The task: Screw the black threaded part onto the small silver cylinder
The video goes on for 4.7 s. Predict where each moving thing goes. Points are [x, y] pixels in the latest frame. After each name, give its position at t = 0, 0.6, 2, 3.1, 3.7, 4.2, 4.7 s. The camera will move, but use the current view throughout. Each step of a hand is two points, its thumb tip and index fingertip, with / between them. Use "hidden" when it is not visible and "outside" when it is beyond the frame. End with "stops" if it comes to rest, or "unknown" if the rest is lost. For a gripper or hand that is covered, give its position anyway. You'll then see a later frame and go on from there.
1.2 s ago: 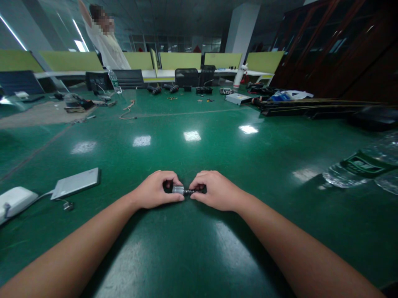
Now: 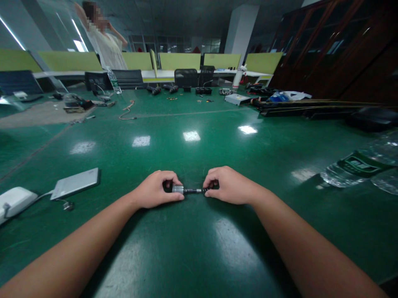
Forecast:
right hand: [206, 194]/[204, 191] [205, 193]/[202, 191] [194, 194]/[187, 193] [190, 195]/[186, 193] [193, 195]/[188, 193] [194, 196]/[189, 193] [197, 195]/[193, 193]

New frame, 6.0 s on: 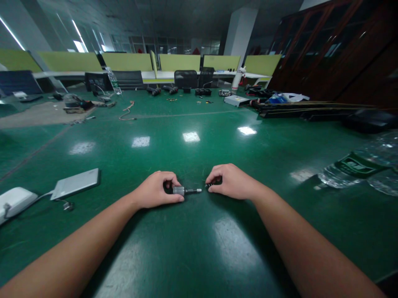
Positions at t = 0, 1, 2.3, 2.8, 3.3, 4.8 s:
right hand: [210, 189]/[206, 186] [200, 192]/[192, 185] [188, 194]/[186, 193] [190, 195]/[187, 193] [191, 195]/[188, 193] [200, 195]/[197, 192]

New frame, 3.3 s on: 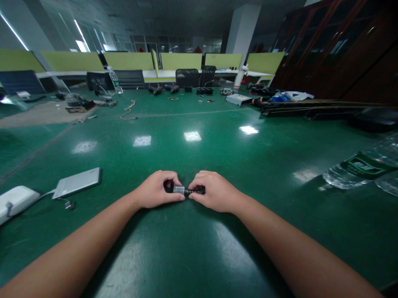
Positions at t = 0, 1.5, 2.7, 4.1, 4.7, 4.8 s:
right hand: [191, 195]/[189, 193] [200, 195]/[198, 192] [208, 194]/[207, 191] [193, 195]/[192, 193] [188, 194]/[185, 192] [189, 195]/[186, 192]

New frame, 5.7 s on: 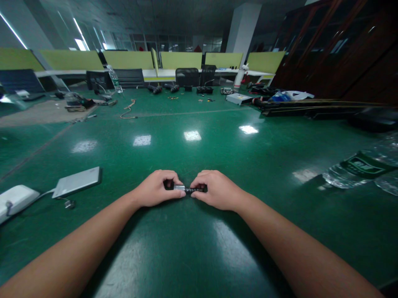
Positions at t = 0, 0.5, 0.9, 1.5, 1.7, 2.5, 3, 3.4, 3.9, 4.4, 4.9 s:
right hand: [193, 195]/[190, 192] [197, 194]/[194, 191] [200, 194]/[197, 191] [202, 193]/[198, 190] [196, 193]/[187, 184] [190, 194]/[187, 191] [191, 194]/[188, 191] [193, 195]/[189, 192] [195, 195]/[192, 192] [199, 194]/[197, 192] [201, 194]/[200, 191]

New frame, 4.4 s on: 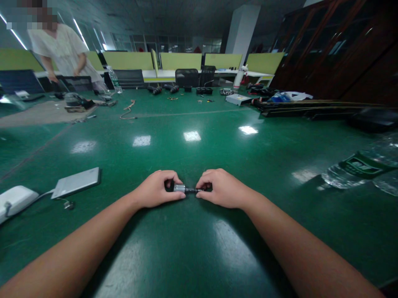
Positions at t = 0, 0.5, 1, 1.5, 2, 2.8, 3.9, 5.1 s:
right hand: [199, 195]/[197, 192] [201, 195]/[199, 192] [208, 193]/[208, 191] [201, 191]/[190, 179] [191, 189]/[189, 186] [187, 193]/[184, 190] [195, 193]/[192, 191] [204, 192]/[201, 189]

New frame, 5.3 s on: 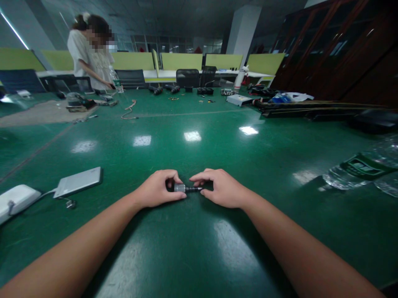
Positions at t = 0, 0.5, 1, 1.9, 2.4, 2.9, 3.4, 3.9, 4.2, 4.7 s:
right hand: [203, 191]/[189, 183] [191, 193]/[187, 190] [191, 194]/[187, 191] [194, 194]/[190, 191] [198, 194]/[194, 191] [202, 192]/[198, 190] [209, 191]/[205, 189] [200, 192]/[192, 186] [198, 193]/[190, 184] [194, 193]/[189, 190]

